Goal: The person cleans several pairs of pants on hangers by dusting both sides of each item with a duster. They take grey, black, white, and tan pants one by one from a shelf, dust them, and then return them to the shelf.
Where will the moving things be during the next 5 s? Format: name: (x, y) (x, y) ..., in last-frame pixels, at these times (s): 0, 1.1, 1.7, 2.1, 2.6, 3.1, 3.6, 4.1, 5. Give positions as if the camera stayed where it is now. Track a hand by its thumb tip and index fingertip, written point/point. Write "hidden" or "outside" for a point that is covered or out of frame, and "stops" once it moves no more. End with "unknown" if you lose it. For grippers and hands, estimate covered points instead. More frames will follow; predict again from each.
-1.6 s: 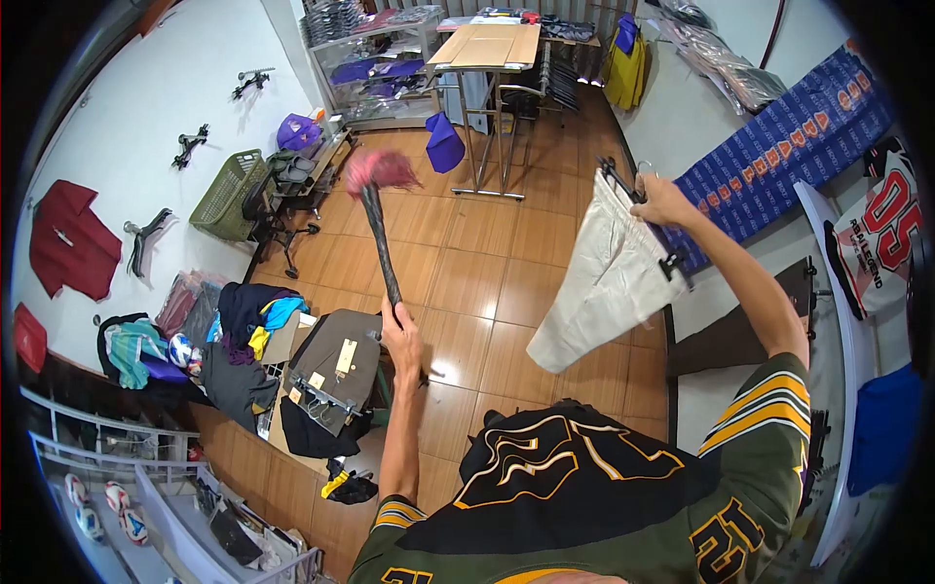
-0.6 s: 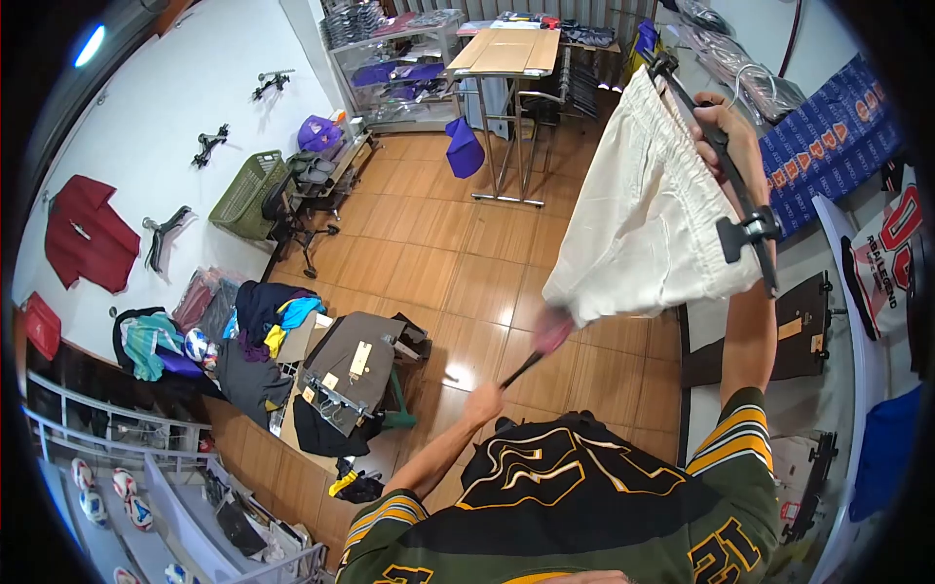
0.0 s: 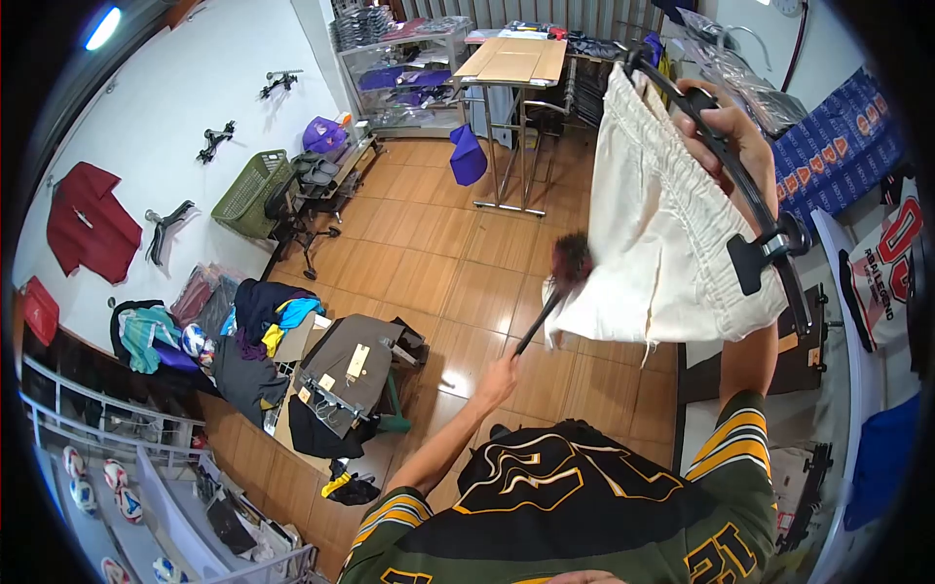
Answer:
pink feather duster: (558, 292) (488, 230) (444, 252) (402, 424) (400, 476) (376, 474) (365, 464) (405, 490) (435, 502)
white pants on a clip hanger: (672, 231) (581, 189) (481, 183) (405, 203) (361, 241) (317, 236) (310, 295) (319, 345) (332, 355)
left hand: (516, 362)/(516, 348) (471, 358)/(464, 332) (439, 365)/(431, 342) (408, 446)/(404, 440) (414, 496)/(418, 496) (402, 490)/(407, 487) (390, 472)/(394, 477) (437, 490)/(444, 490) (468, 495)/(474, 492)
right hand: (706, 112)/(678, 88) (618, 92)/(586, 45) (444, 65)/(450, 47) (361, 117)/(367, 98) (367, 204)/(364, 189) (317, 218)/(320, 215) (308, 301)/(311, 293) (320, 381)/(317, 372) (328, 408)/(327, 393)

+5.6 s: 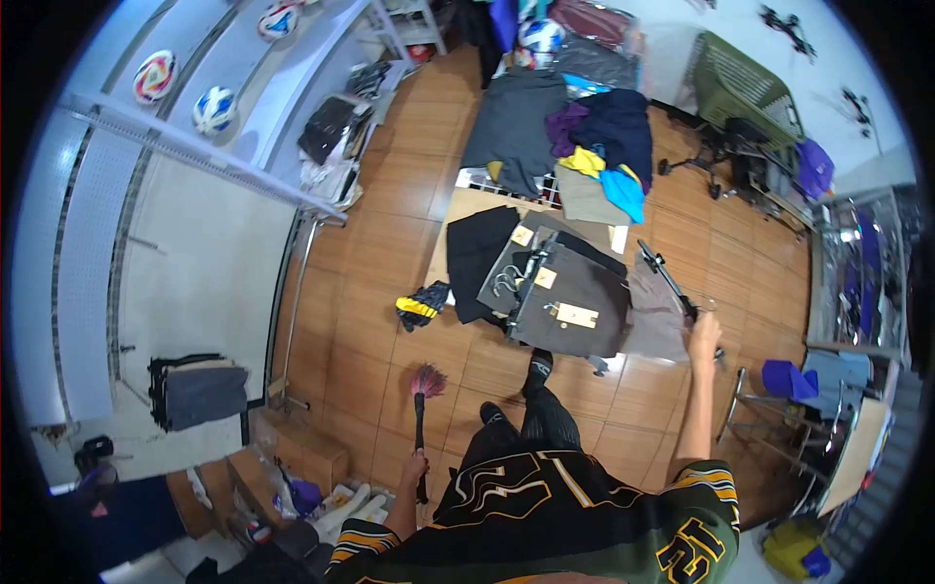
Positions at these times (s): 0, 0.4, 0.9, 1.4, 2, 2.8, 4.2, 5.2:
pink feather duster: (419, 400) (421, 381) (414, 406) (414, 420) (414, 423) (408, 453) (422, 413) (548, 512)
white pants on a clip hanger: (656, 310) (731, 330) (689, 318) (583, 317) (664, 322) (580, 296) stops
left hand: (420, 448)/(419, 442) (416, 429)/(420, 422) (418, 450)/(418, 443) (423, 467)/(427, 467) (422, 464)/(426, 464) (426, 497)/(433, 498) (410, 453)/(411, 446) (516, 509)/(519, 503)
right hand: (692, 325)/(697, 312) (798, 334)/(799, 337) (773, 305)/(739, 311) (569, 292)/(565, 287) (696, 305)/(700, 304) (524, 295)/(527, 293) (594, 439)/(594, 432) outside

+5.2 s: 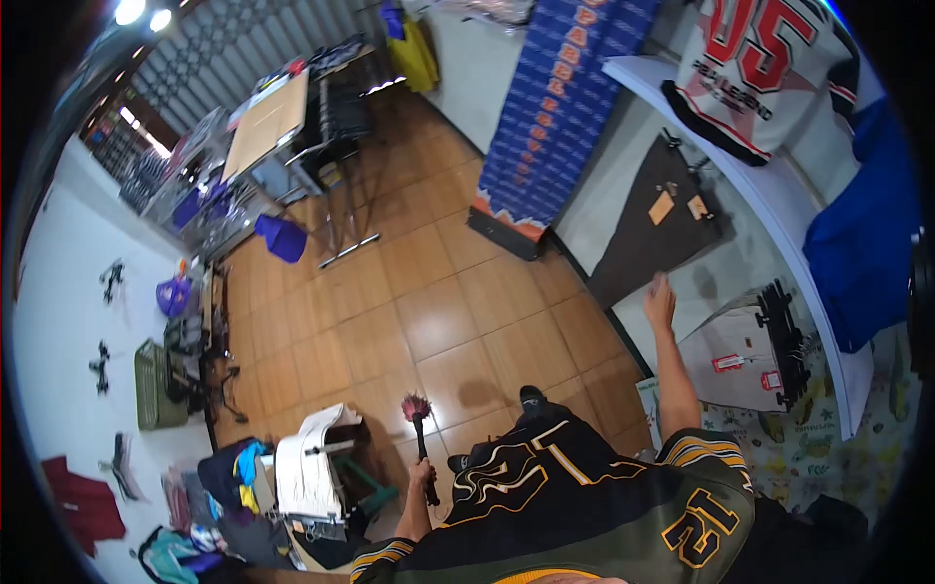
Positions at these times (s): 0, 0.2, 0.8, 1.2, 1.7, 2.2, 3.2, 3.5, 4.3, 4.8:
pink feather duster: (418, 423) (445, 366) (431, 376) (398, 283) (481, 334) (336, 335) (367, 355) (432, 374) (424, 386) (447, 401)
dark grey-brown pants on a clip hanger: (653, 222) (653, 222) (670, 232) (631, 265) (529, 284) (436, 331) (475, 338) (503, 345) (528, 349) (524, 376)
left hand: (426, 457)/(428, 454) (449, 420)/(444, 412) (441, 425)/(435, 415) (415, 366)/(409, 355) (441, 411)/(443, 392) (362, 465)/(343, 443) (372, 432)/(362, 412) (417, 433)/(407, 413) (416, 414)/(413, 395) (426, 438)/(431, 419)
right hand: (652, 286)/(656, 275) (697, 200)/(705, 188) (708, 194)/(712, 194) (645, 228)/(650, 224) (551, 241)/(546, 205) (420, 302)/(409, 249) (445, 266)/(461, 238) (484, 297)/(507, 277) (517, 299)/(510, 288) (505, 327)/(487, 296)

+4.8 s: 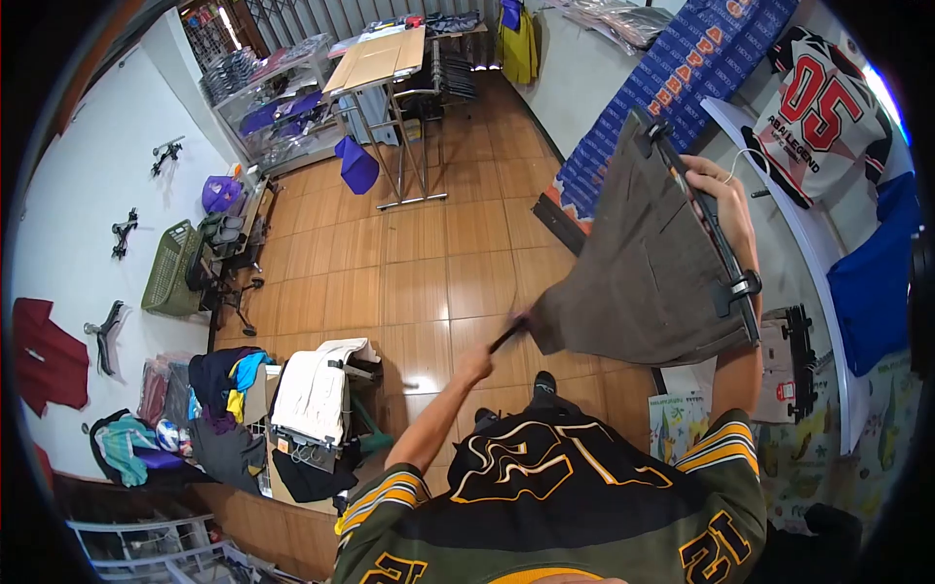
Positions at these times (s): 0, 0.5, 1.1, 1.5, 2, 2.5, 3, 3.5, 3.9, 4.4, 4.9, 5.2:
pink feather duster: (517, 327) (589, 257) (546, 229) (423, 251) (430, 384) (421, 485) (414, 513) (390, 494) (433, 503) (413, 507) (449, 499) (460, 496)
dark grey-brown pants on a clip hanger: (650, 263) (611, 230) (610, 231) (610, 236) (522, 226) (390, 257) (308, 292) (290, 351) (304, 362) (300, 351) (316, 388) (325, 379)
left hand: (486, 359)/(494, 343) (518, 342)/(524, 315) (500, 329)/(498, 299) (427, 344)/(416, 325) (419, 432)/(418, 419) (449, 512)/(441, 508) (448, 516)/(443, 518) (431, 490)/(426, 498) (465, 482)/(466, 480) (444, 486)/(448, 491) (476, 468)/(483, 476) (484, 471)/(490, 476)
right hand: (694, 173)/(676, 162) (650, 136)/(639, 126) (629, 136)/(614, 127) (627, 139)/(614, 119) (472, 144)/(464, 128) (312, 237)/(305, 224) (244, 274)/(238, 268) (231, 345)/(225, 341) (249, 352)/(243, 351) (240, 370)/(234, 365) (286, 437)/(281, 423) (313, 427)/(313, 423)

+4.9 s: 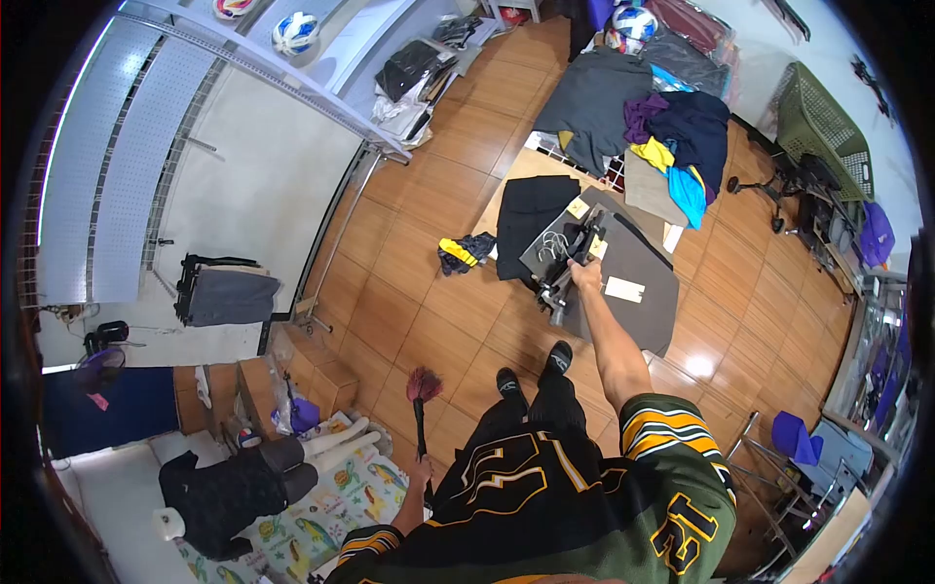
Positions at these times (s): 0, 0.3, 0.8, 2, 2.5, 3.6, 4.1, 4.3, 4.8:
pink feather duster: (419, 403) (418, 410) (467, 341) (484, 547) (463, 581) outside (431, 582) (485, 573) (477, 563)
left hand: (426, 454)/(421, 445) (423, 453)/(420, 446) (431, 369)/(437, 366) (470, 524)/(484, 524) (452, 556)/(465, 560) (447, 560)/(458, 565) (433, 543)/(440, 551) (463, 535)/(477, 544) (457, 514)/(471, 525)
right hand: (571, 262)/(592, 257) (570, 295)/(577, 290) (603, 470)/(601, 466) outside outside outside outside outside outside

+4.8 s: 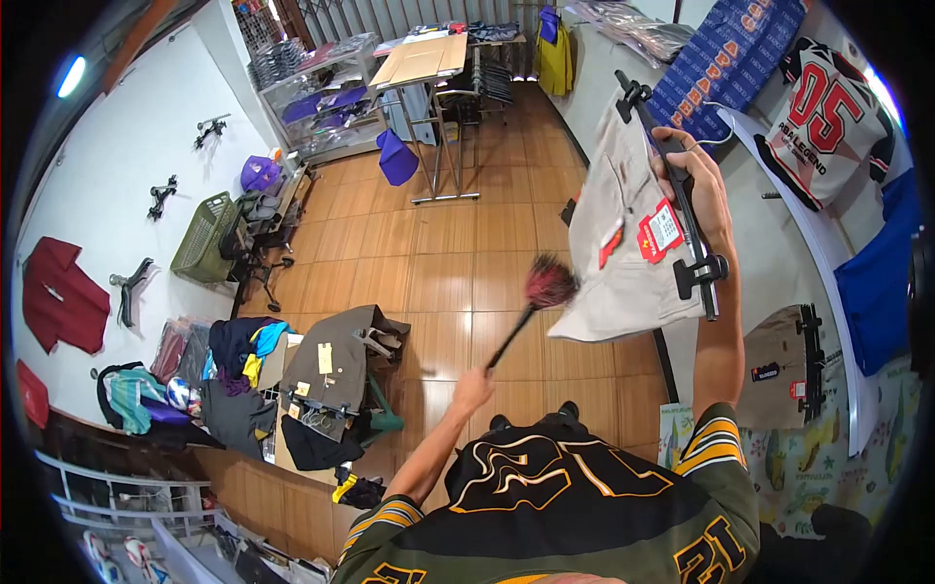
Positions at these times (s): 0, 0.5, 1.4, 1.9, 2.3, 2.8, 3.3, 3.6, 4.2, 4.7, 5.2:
pink feather duster: (533, 307) (578, 236) (495, 143) (532, 217) (558, 315) (542, 280) (445, 217) (399, 405) (405, 476) (375, 477) (394, 483)
light beige pants with red tags on a clip hanger: (631, 234) (624, 224) (626, 300) (667, 271) (654, 232) (604, 235) (492, 214) (407, 209) (294, 265) (255, 290) (258, 338)
left hand: (488, 367)/(491, 347) (518, 326)/(522, 297) (506, 303)/(488, 271) (502, 317)/(498, 291) (493, 360)/(503, 340) (488, 357)/(492, 333) (424, 337)/(412, 311) (400, 436)/(395, 424) (425, 499)/(434, 499) (407, 487)/(412, 486) (420, 478)/(424, 479)
right hand: (675, 152)/(655, 132) (684, 205)/(643, 132) (646, 242)/(650, 241) (700, 219)/(688, 222) (717, 188)/(698, 187) (649, 156)/(641, 186) (492, 135)/(486, 156) (380, 154)/(375, 159) (267, 235)/(271, 239) (230, 273)/(233, 272) (246, 345)/(243, 339)

